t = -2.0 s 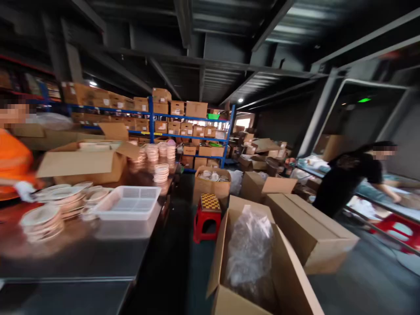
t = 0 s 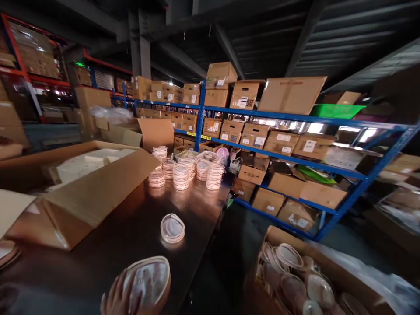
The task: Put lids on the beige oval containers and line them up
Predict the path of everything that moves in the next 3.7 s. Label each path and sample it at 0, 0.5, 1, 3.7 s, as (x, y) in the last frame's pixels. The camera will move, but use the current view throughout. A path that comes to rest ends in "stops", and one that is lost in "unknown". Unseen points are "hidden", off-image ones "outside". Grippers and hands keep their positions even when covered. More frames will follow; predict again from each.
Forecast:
stack of beige oval containers: hidden (149, 259) (175, 248) (165, 242)
beige oval container with lid: (173, 228) (173, 228) (173, 228) (207, 239)

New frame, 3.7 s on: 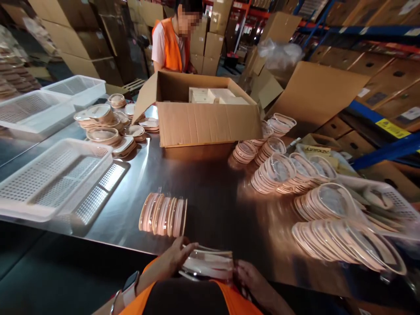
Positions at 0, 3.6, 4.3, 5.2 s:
beige oval container with lid: hidden hidden (210, 221) (222, 211)

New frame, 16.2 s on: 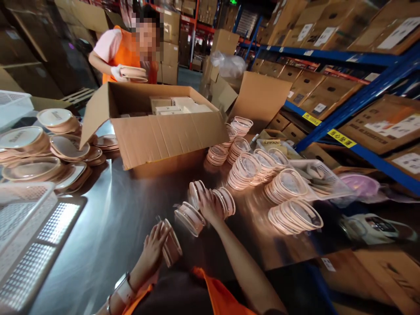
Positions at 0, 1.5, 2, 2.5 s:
beige oval container with lid: hidden hidden (192, 200) (176, 267)

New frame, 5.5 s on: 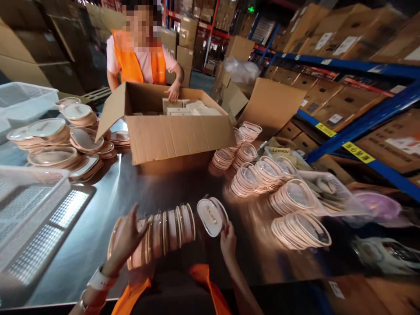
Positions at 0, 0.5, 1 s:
beige oval container with lid: (212, 216) (201, 233) (182, 260)

